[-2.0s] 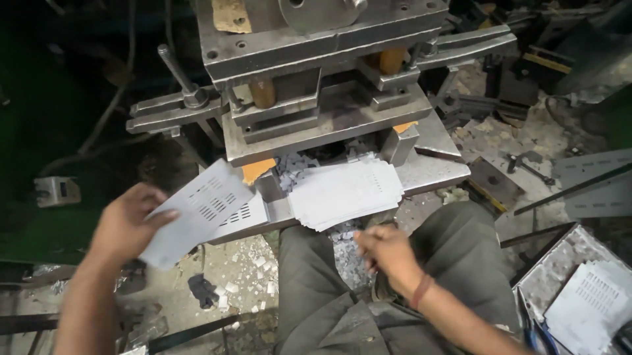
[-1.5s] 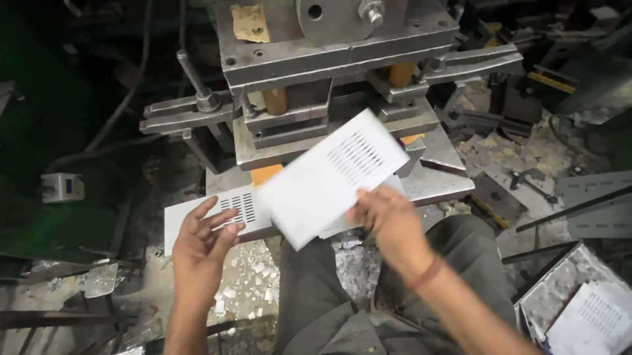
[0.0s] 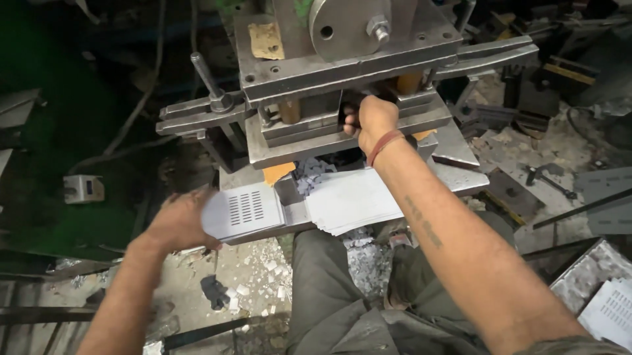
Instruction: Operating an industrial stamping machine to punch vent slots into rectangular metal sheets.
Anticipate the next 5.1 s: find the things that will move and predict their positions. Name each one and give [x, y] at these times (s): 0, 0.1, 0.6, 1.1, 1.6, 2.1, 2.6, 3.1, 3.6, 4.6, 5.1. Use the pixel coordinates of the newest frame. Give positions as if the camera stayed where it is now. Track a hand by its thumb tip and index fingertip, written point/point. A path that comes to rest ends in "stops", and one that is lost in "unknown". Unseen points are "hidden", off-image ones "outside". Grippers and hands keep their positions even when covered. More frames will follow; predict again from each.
slotted white metal sheet: [354, 100] [355, 99] [362, 193] [355, 201] [355, 201] [355, 201] [355, 201] hidden hidden hidden hidden
slotted white metal sheet: [227, 213] [226, 213] [279, 217] [363, 139] [357, 93] [355, 96] [355, 110] [372, 197] [357, 200] stops
slotted white metal sheet: hidden hidden [236, 215] [236, 215] [236, 215] [236, 215] [233, 211] [314, 221] [367, 137] [354, 93] [357, 93]
left hand: [221, 251]/[211, 190] [214, 255]/[203, 194] [273, 275]/[239, 208] [324, 217]/[274, 160] [299, 251]/[263, 202] [223, 253]/[216, 195] [210, 257]/[197, 193] [296, 280]/[274, 208] [331, 218]/[312, 158] [225, 250]/[213, 190] [215, 252]/[203, 190]
right hand: [371, 102]/[354, 108] [374, 103]/[359, 108] [386, 212]/[382, 229] [390, 153]/[379, 154] [370, 103]/[359, 101] [366, 110]/[352, 111] [372, 113]/[361, 114] [383, 215]/[383, 230] [391, 151]/[390, 151] [366, 110]/[357, 104] [369, 105]/[357, 102]

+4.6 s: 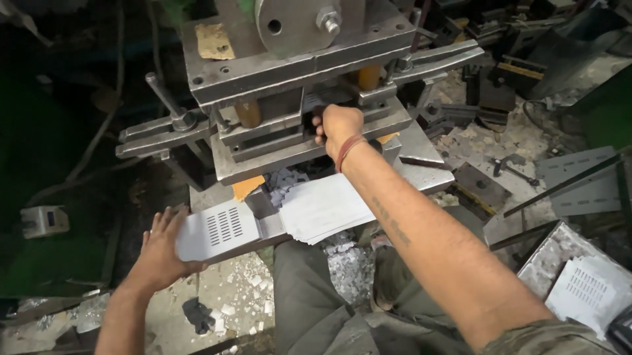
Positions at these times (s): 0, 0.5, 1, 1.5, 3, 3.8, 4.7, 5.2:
slotted white metal sheet: [316, 103] [320, 101] [325, 154] [333, 201] [333, 201] [333, 201] hidden hidden
slotted white metal sheet: [209, 233] [206, 228] [186, 246] [320, 189] [321, 96] [324, 98] [332, 206] [332, 206]
slotted white metal sheet: hidden hidden [204, 232] [204, 232] [204, 232] [204, 232] [299, 222] [340, 139]
left hand: [203, 271]/[185, 210] [190, 275]/[174, 212] [203, 298]/[154, 247] [315, 238]/[283, 169] [287, 265]/[274, 223] [213, 264]/[201, 201] [304, 272]/[270, 207] [323, 240]/[286, 191]
right hand: [332, 117]/[321, 113] [333, 112]/[321, 110] [355, 172]/[352, 183] [336, 235]/[328, 227] [338, 111]/[327, 107] [334, 110]/[323, 110] [341, 248]/[339, 255] [359, 167]/[350, 167]

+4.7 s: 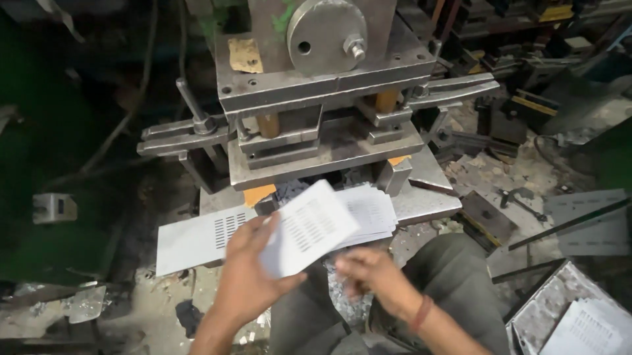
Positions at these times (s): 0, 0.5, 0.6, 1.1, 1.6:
slotted white metal sheet: [302, 233] [351, 156] [344, 170] [343, 114] [344, 109]
left hand: [301, 283]/[274, 215] [323, 253]/[292, 201] [314, 267]/[288, 215] [305, 287]/[287, 235] [300, 294]/[285, 243]
right hand: [339, 263]/[336, 269] [365, 185]/[356, 184] [364, 193]/[358, 197] [351, 133]/[342, 127] [346, 126]/[335, 122]

